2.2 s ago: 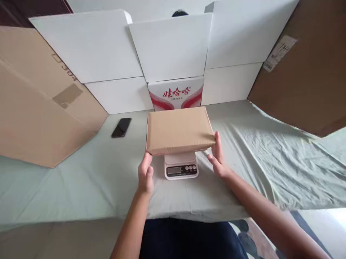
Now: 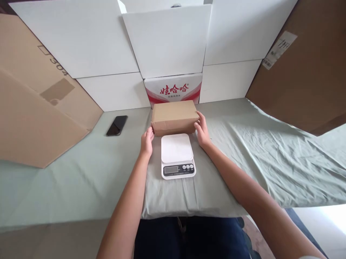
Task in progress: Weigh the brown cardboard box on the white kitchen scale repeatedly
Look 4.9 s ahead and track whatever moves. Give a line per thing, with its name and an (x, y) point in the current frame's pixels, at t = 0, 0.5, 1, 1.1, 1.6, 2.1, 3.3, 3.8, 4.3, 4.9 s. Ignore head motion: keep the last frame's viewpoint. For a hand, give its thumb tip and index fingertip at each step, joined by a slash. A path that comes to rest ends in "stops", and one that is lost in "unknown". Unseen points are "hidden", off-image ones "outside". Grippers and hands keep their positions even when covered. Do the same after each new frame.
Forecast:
brown cardboard box: (175, 118) (175, 118) (176, 118) (179, 130) (177, 136) (177, 136) (176, 118) (176, 118) (177, 117) (177, 125)
left hand: (148, 126)/(153, 123) (149, 128)/(155, 125) (144, 149)/(148, 134) (146, 163)/(149, 145) (144, 166)/(146, 148) (136, 165)/(141, 147) (152, 127)/(154, 124) (149, 127)/(152, 123) (154, 127)/(159, 124) (146, 155)/(148, 139)
right hand: (195, 123)/(197, 112) (195, 125)/(195, 113) (203, 140)/(205, 119) (206, 150)/(209, 129) (206, 153)/(208, 134) (211, 147)/(211, 130) (195, 122)/(198, 112) (197, 122)/(199, 113) (194, 124)/(194, 113) (203, 145)/(204, 126)

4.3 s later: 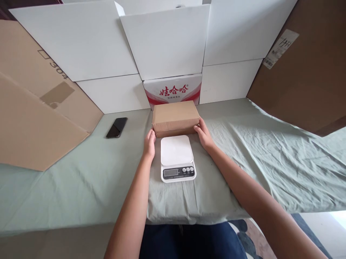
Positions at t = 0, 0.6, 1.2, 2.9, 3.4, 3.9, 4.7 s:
brown cardboard box: (176, 119) (176, 127) (177, 137) (174, 117) (175, 120) (176, 120) (175, 114)
left hand: (153, 129)/(158, 126) (144, 158)/(148, 142) (135, 168)/(139, 150) (157, 130)/(158, 126) (147, 130)/(146, 124) (147, 130)/(150, 128) (150, 134)/(153, 127)
right hand: (194, 126)/(193, 115) (203, 147)/(204, 128) (211, 149)/(214, 134) (191, 127)/(196, 111) (199, 123)/(208, 110) (197, 125)/(198, 112) (197, 131)/(202, 110)

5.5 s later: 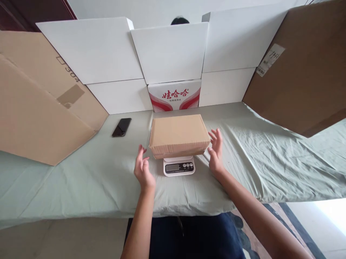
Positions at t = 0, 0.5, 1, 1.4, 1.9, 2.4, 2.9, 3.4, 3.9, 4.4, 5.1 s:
brown cardboard box: (179, 137) (179, 137) (177, 133) (175, 119) (175, 120) (175, 120) (173, 117) (175, 138) (175, 138) (176, 136) (176, 120)
left hand: (144, 159)/(142, 147) (141, 158)/(147, 156) (151, 153)/(152, 144) (154, 129)/(156, 125) (138, 129)/(138, 125) (149, 129)/(153, 126) (148, 135)/(150, 128) (146, 162)/(149, 150) (145, 161)/(146, 148) (147, 160)/(148, 147) (155, 132)/(157, 127)
right hand: (208, 146)/(216, 129) (209, 142)/(208, 130) (202, 146)/(205, 129) (190, 124)/(195, 113) (205, 120)/(211, 113) (195, 124)/(196, 115) (194, 132)/(198, 115) (198, 151)/(201, 134) (200, 150)/(204, 133) (200, 149)/(205, 131) (190, 128)/(194, 115)

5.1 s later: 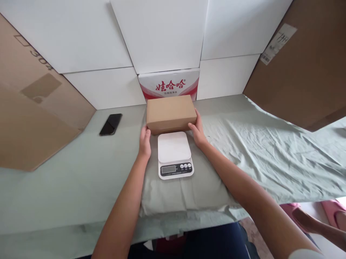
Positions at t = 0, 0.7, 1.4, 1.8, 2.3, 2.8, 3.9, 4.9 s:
brown cardboard box: (171, 115) (171, 116) (171, 116) (171, 117) (173, 126) (172, 133) (172, 133) (170, 112)
left hand: (149, 129)/(150, 123) (128, 128)/(133, 122) (141, 129)/(146, 123) (145, 129)/(149, 123) (139, 159)/(140, 141) (125, 167)/(125, 148) (120, 165)/(130, 147) (145, 127)/(150, 125)
right hand: (188, 123)/(192, 108) (199, 119)/(204, 109) (193, 121)/(195, 110) (189, 123)/(189, 110) (199, 146)/(204, 125) (205, 145)/(210, 126) (206, 141)/(202, 128) (190, 122)/(192, 109)

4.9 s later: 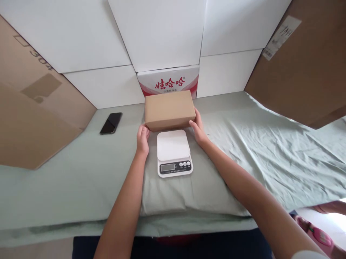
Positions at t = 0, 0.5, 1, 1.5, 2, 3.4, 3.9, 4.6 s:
brown cardboard box: (170, 111) (170, 114) (170, 113) (174, 125) (172, 130) (171, 130) (171, 114) (170, 114)
left hand: (145, 126)/(149, 124) (128, 126)/(137, 120) (144, 126)/(149, 121) (137, 155)/(142, 140) (129, 156)/(139, 145) (126, 155)/(142, 142) (129, 138)/(144, 128) (135, 124)/(145, 120)
right hand: (189, 120)/(191, 107) (198, 117)/(199, 108) (189, 123)/(189, 109) (201, 142)/(203, 121) (204, 142)/(206, 124) (204, 138)/(199, 123) (198, 130)/(198, 110) (191, 118)/(194, 107)

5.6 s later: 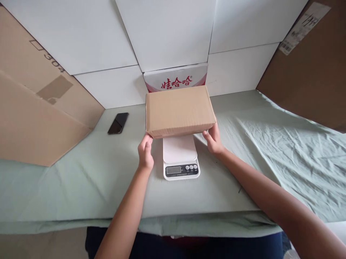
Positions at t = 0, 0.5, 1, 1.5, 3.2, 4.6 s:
brown cardboard box: (180, 112) (177, 132) (179, 133) (179, 133) (178, 114) (180, 132)
left hand: (147, 141)/(155, 131) (140, 164)/(150, 150) (137, 164)/(146, 148) (139, 163)/(149, 148) (148, 127)/(155, 122) (127, 164)/(134, 145)
right hand: (204, 133)/(208, 112) (206, 152)/(208, 128) (214, 147)/(217, 126) (217, 149)/(211, 128) (201, 120)/(199, 107) (223, 138)/(222, 120)

